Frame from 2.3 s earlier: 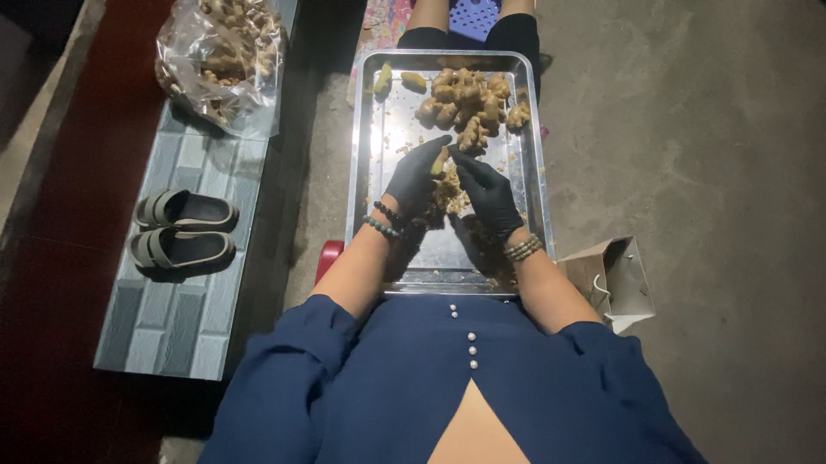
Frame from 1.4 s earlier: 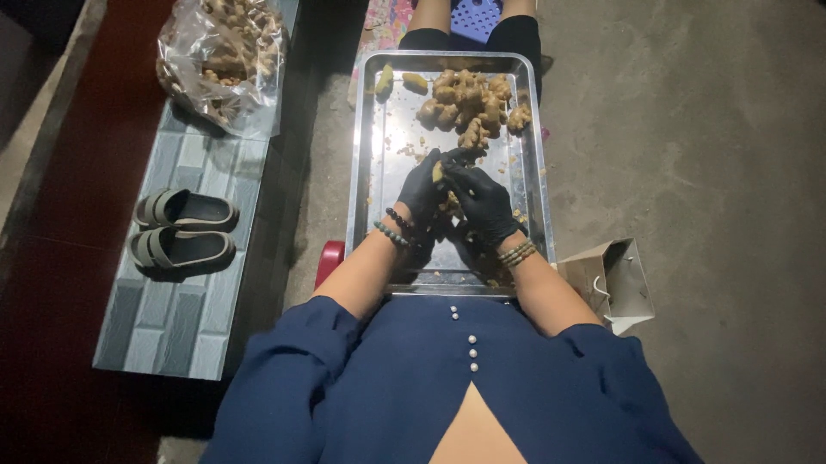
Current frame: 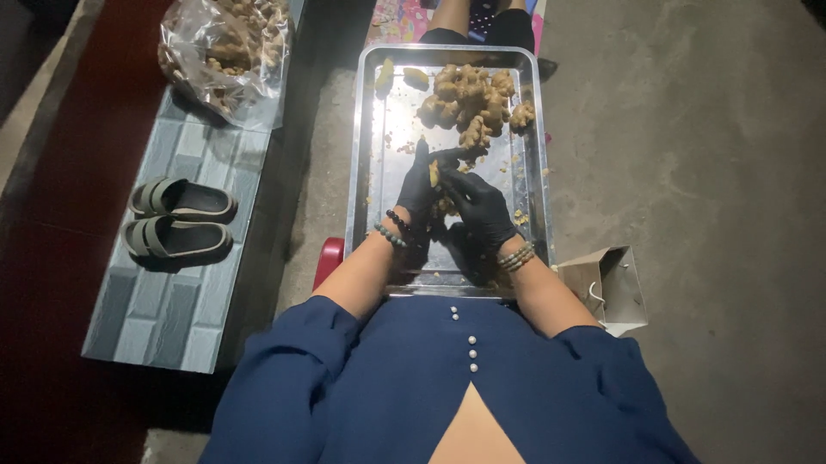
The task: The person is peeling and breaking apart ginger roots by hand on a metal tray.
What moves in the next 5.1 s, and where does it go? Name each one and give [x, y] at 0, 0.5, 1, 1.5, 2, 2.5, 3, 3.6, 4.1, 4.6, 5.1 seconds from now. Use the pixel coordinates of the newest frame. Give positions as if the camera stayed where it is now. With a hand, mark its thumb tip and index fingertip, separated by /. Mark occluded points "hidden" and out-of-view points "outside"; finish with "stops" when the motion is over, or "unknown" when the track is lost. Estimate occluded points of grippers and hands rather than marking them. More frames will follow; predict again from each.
small partly peeled ginger piece: [434, 173] [445, 167] [450, 169] [439, 171] [436, 168] [436, 166] [440, 172] stops
left hand: [440, 161]/[440, 142] [429, 138]/[467, 147] [435, 134]/[456, 139] [441, 139]/[457, 150] [451, 153]/[458, 138] [453, 156]/[458, 144] [444, 160]/[458, 153] [454, 190]/[455, 159] [440, 145]/[450, 148] [453, 176]/[459, 153] [460, 171]/[464, 148]
right hand: [443, 189]/[441, 173] [450, 185]/[451, 165] [455, 178]/[453, 169] [451, 177]/[451, 168] [459, 181]/[453, 164] [454, 180]/[454, 164] [445, 186]/[449, 164] [457, 183]/[457, 166] [451, 187]/[450, 171] [456, 182]/[452, 167] [456, 182]/[453, 170]

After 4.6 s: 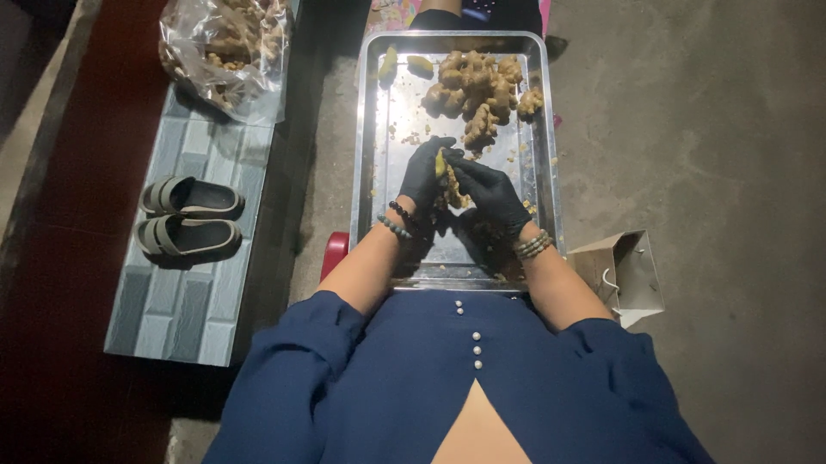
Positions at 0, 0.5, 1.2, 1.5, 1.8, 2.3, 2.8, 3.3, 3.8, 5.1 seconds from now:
left hand: [449, 165]/[455, 140] [456, 159]/[459, 135] [447, 145]/[449, 128] [460, 170]/[452, 134] [452, 161]/[453, 132] [456, 174]/[453, 134] [461, 161]/[458, 136] [462, 173]/[448, 135] [457, 175]/[449, 134] [427, 129]/[452, 128]

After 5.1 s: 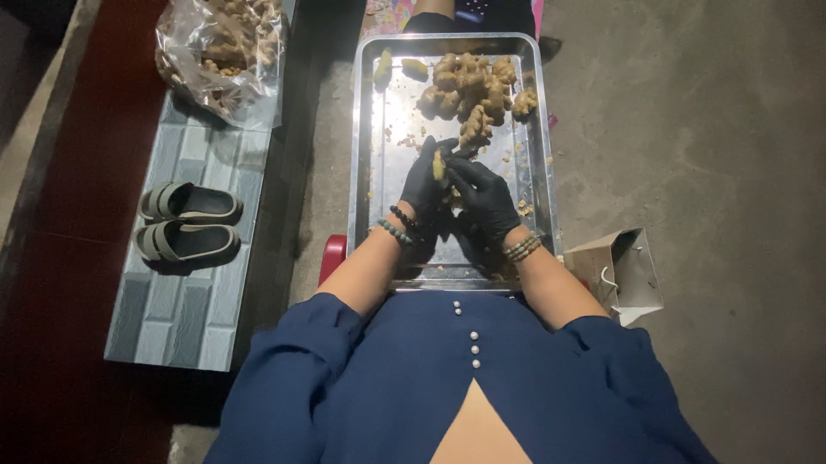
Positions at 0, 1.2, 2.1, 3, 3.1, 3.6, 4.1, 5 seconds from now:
left hand: [427, 134]/[451, 132] [441, 149]/[453, 146] [430, 145]/[454, 148] [433, 145]/[448, 142] [431, 144]/[451, 143] [428, 129]/[451, 140] [425, 138]/[460, 153] [441, 144]/[446, 133]

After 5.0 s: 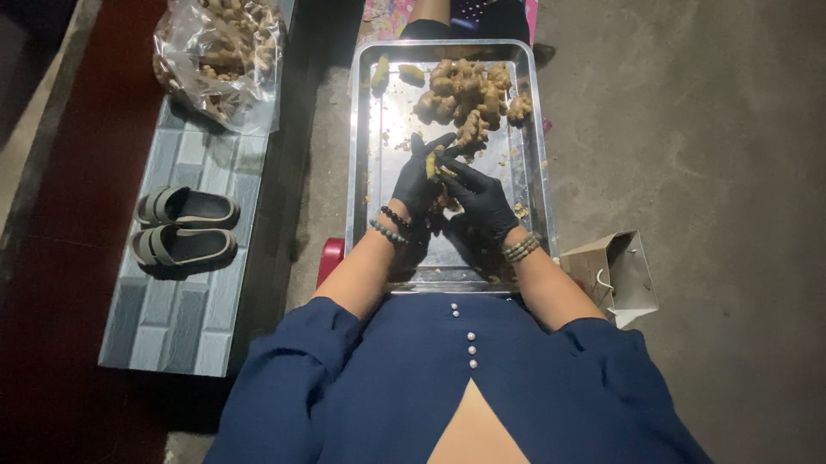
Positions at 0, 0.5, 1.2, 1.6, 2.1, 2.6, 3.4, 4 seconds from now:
left hand: [441, 147]/[446, 136] [444, 143]/[454, 143] [419, 140]/[442, 138] [413, 143]/[431, 134] [436, 132]/[454, 139] [436, 145]/[458, 143] [450, 151]/[441, 140] [432, 144]/[450, 138]
right hand: [441, 182]/[443, 159] [440, 181]/[442, 172] [455, 169]/[465, 148] [452, 193]/[436, 162] [445, 178]/[449, 159] [460, 166]/[457, 153] [453, 168]/[452, 159] [438, 178]/[441, 160]

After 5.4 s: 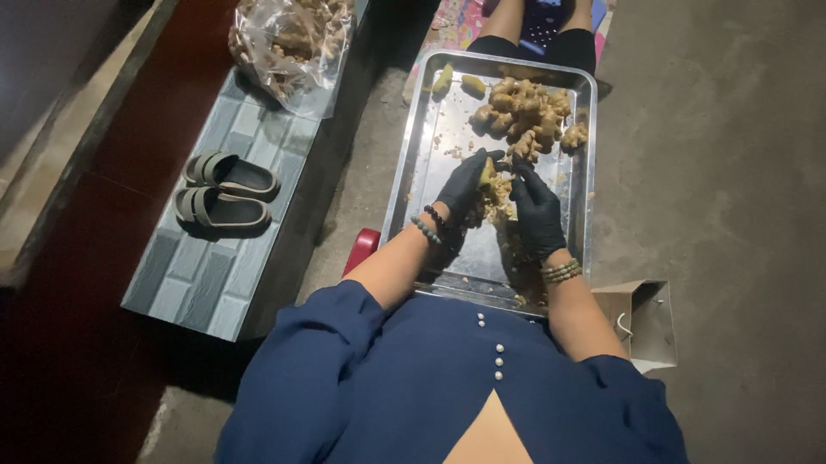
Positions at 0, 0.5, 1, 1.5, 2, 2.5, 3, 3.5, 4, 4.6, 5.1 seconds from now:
small partly peeled ginger piece: [487, 173] [484, 178] [481, 173] [477, 173] [484, 178] [477, 179] [478, 181] [477, 184] [478, 174] [489, 179] [491, 189]
left hand: [482, 155]/[501, 156] [501, 153]/[502, 154] [474, 151]/[498, 156] [496, 185]/[495, 156] [486, 163]/[500, 165] [475, 157]/[494, 156] [468, 164]/[488, 164] [498, 206]/[494, 165] [477, 154]/[478, 148] [495, 171]/[508, 164] [489, 169]/[494, 179]
right hand: [518, 180]/[515, 168] [491, 187]/[493, 170] [495, 187]/[498, 166] [484, 192]/[490, 172] [502, 186]/[501, 172] [487, 195]/[494, 173] [497, 190]/[498, 175] [488, 193]/[493, 177] [502, 191]/[504, 170] [498, 195]/[501, 175] [500, 194]/[503, 184]

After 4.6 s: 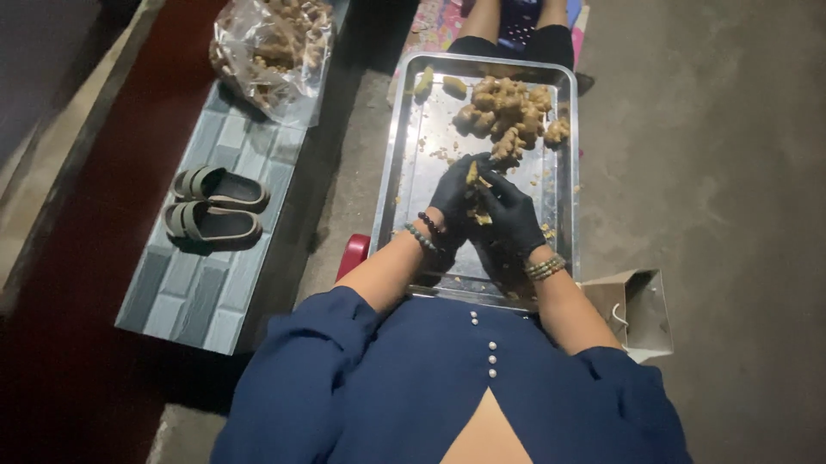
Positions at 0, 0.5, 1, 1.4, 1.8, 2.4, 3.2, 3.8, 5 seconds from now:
small partly peeled ginger piece: [472, 174] [475, 185] [440, 157] [462, 168] [462, 170] [469, 174] [474, 175] [476, 174] [470, 178]
left hand: [477, 166]/[490, 159] [471, 165]/[477, 174] [435, 139]/[436, 132] [461, 154]/[462, 143] [471, 158]/[472, 145] [478, 164]/[484, 151] [467, 153]/[483, 148] [472, 147]/[495, 154] [467, 157]/[489, 168]

